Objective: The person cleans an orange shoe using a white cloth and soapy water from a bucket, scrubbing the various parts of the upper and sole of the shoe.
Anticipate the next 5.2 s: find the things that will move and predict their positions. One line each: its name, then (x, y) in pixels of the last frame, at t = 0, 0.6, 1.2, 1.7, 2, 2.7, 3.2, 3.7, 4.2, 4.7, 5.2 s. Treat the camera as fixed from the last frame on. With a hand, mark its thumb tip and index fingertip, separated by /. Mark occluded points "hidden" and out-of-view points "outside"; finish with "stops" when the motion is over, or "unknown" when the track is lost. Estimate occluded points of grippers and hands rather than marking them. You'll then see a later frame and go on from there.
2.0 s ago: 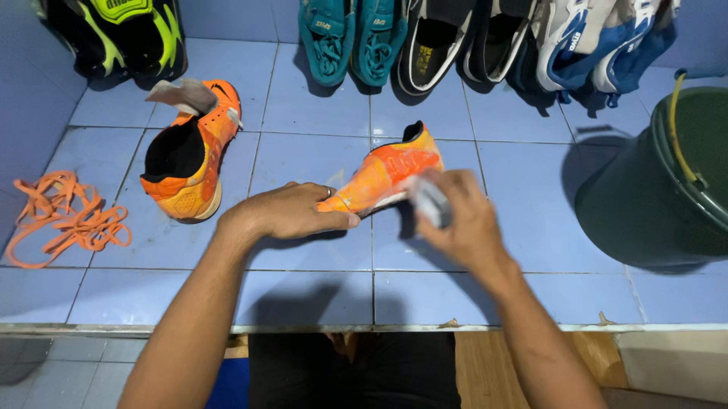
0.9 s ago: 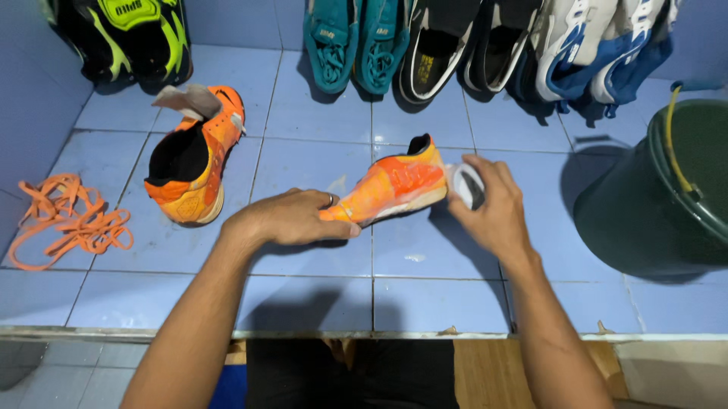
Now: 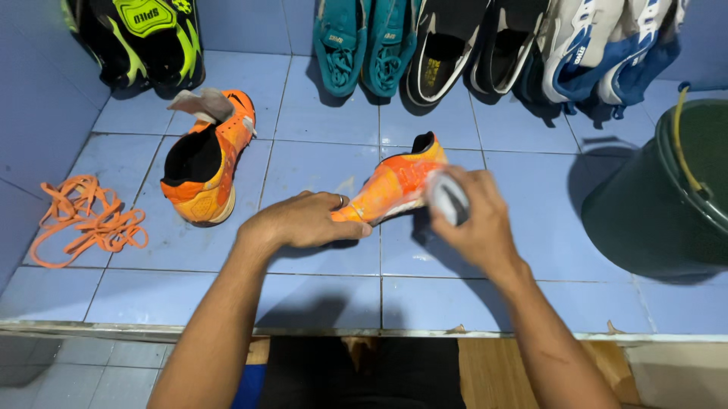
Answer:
white scrub brush with loop handle: (447, 198) (453, 187) (463, 179) (438, 198) (444, 189) (462, 173) (433, 201) (452, 190) (468, 173) (441, 197) (472, 175)
left hand: (370, 236)/(345, 233) (372, 238)/(348, 234) (372, 237)/(347, 234) (371, 233)/(346, 233) (368, 242)/(346, 235) (361, 250)/(349, 235) (361, 249)/(349, 234) (360, 253)/(352, 235) (360, 251)/(352, 233) (359, 255)/(349, 232) (359, 258)/(352, 232)
right hand: (437, 216)/(449, 174) (441, 212)/(453, 165) (451, 200)/(464, 159) (426, 217)/(431, 173) (434, 208)/(444, 164) (448, 192)/(463, 152) (424, 224)/(428, 179) (440, 213)/(448, 168) (453, 192)/(468, 152) (427, 218)/(429, 171) (459, 193)/(473, 152)

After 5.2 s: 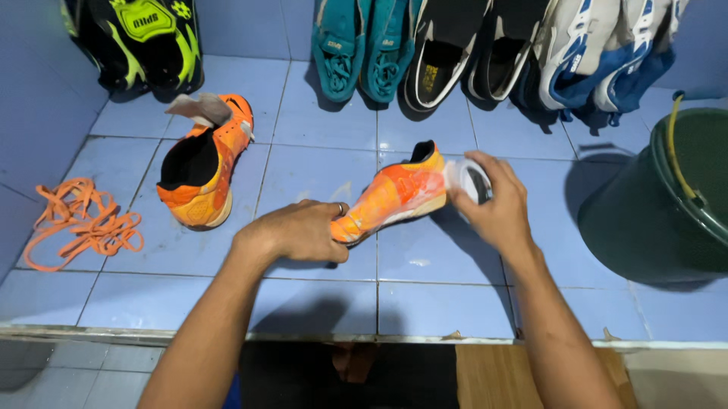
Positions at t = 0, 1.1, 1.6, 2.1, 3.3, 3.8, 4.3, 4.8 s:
white scrub brush with loop handle: (468, 182) (469, 186) (442, 199) (452, 177) (466, 174) (450, 183) (435, 199) (453, 174)
left hand: (354, 264)/(347, 238) (360, 277)/(351, 226) (372, 262)/(359, 229) (374, 254)/(356, 234) (373, 258)/(360, 232) (372, 260)/(358, 234) (373, 262)/(358, 236) (373, 267)/(355, 240)
right hand: (454, 199)/(468, 159) (450, 201)/(469, 164) (428, 217)/(435, 176) (440, 199)/(447, 155) (452, 190)/(465, 153) (436, 204)/(447, 165) (419, 219)/(424, 178) (441, 196)/(453, 153)

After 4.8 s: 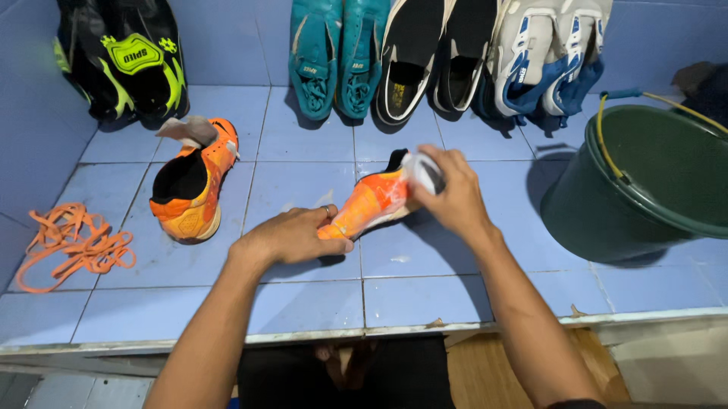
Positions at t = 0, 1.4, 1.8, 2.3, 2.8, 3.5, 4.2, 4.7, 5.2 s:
orange sneaker with black swoosh: (370, 202) (367, 201) (370, 202) (372, 206) (353, 216) stops
white scrub brush with loop handle: (422, 174) (398, 209) (446, 195) (447, 188) (432, 193) (433, 196) (432, 194) (435, 207) (431, 197)
left hand: (355, 259)/(339, 239) (355, 254)/(340, 230) (353, 253)/(338, 233) (352, 259)/(338, 235) (321, 263)/(320, 209) (328, 262)/(329, 203) stops
right hand: (414, 194)/(420, 156) (388, 230)/(384, 197) (442, 197)/(449, 170) (438, 189)/(444, 165) (429, 190)/(435, 165) (433, 195)/(442, 170) (426, 194)/(432, 166) (427, 205)/(430, 186) (428, 192)/(437, 166)

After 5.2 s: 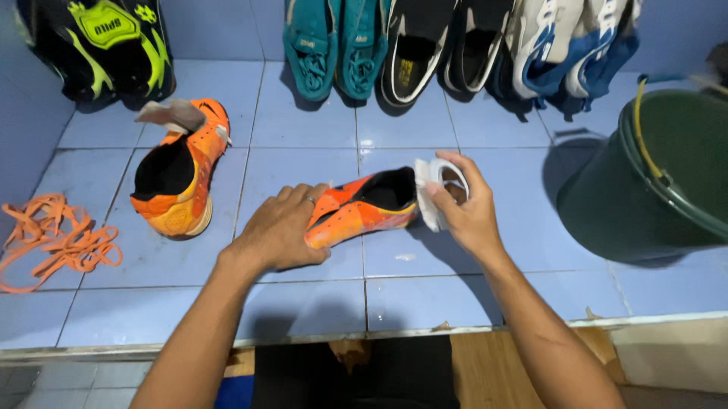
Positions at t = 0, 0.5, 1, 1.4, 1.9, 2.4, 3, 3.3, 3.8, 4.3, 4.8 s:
orange sneaker with black swoosh: (357, 209) (357, 207) (354, 209) (355, 219) (356, 221) (356, 219) (356, 220) (355, 218) (356, 219) (356, 220) (353, 224)
white scrub brush with loop handle: (439, 191) (439, 205) (449, 202) (442, 203) (418, 199) (443, 208) (432, 189) (430, 191) (430, 187) (406, 197) (432, 189)
left hand: (325, 261)/(325, 196) (327, 260)/(325, 197) (320, 255)/(314, 182) (314, 257)/(323, 204) (311, 249)/(322, 210) (312, 250)/(323, 206) (314, 249)/(318, 214) (313, 248)/(316, 216) (312, 250)/(322, 208) (313, 247)/(321, 209) (310, 272)/(313, 200)
right hand: (435, 186)/(446, 156) (427, 211)/(444, 179) (443, 202)/(451, 173) (438, 199)/(436, 177) (406, 209)/(408, 174) (436, 211)/(438, 183) (424, 194)/(425, 165) (419, 199)/(420, 166) (422, 200)/(421, 167) (393, 214)/(392, 176) (424, 204)/(419, 169)

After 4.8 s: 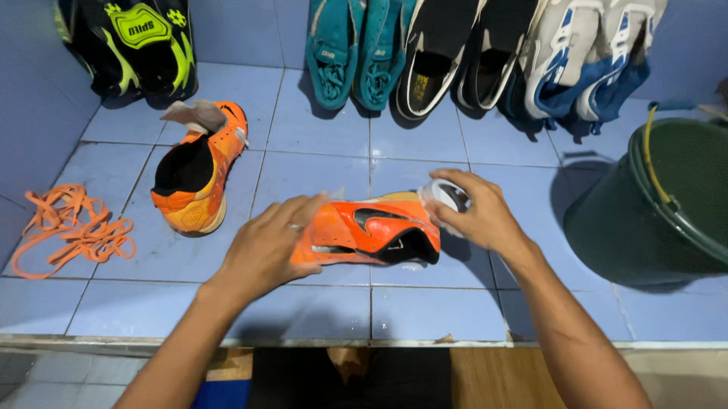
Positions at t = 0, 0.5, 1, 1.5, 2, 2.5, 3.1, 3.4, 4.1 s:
white scrub brush with loop handle: (444, 201) (451, 206) (414, 213) (397, 219) (356, 220) (361, 216) (379, 200) (380, 199) (395, 204)
left hand: (319, 276)/(326, 205) (329, 265)/(313, 224) stops
right hand: (434, 215)/(431, 180) (441, 231)/(442, 186) (399, 233)/(400, 193) (382, 239)/(381, 198) (347, 248)/(338, 207) (351, 245)/(333, 206) (367, 229)/(350, 193) (372, 232)/(350, 199) (383, 238)/(366, 201)

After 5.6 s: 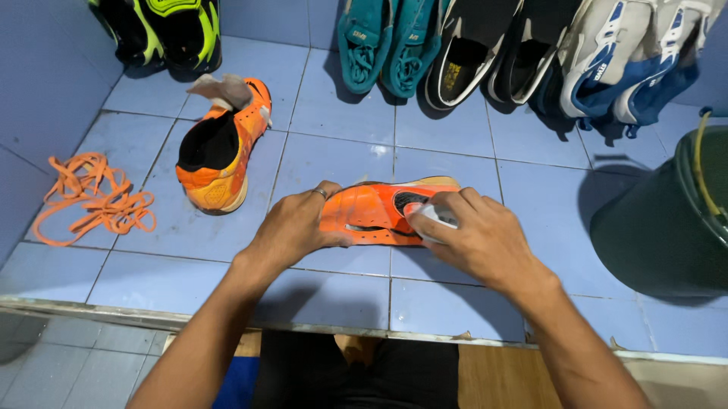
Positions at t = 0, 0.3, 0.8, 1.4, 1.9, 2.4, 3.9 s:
orange sneaker with black swoosh: (387, 212) (393, 210) (389, 213) (398, 211) (401, 208) (394, 211) (409, 196)
white scrub brush with loop handle: (431, 219) (395, 223) (411, 189) (365, 203) (361, 207) (389, 188) (371, 218)
right hand: (429, 243)/(417, 228) (385, 246)/(376, 230) (397, 220)/(396, 191) (354, 230)/(351, 190) (351, 237)/(344, 192) (378, 216)/(378, 173) (357, 242)/(370, 196)

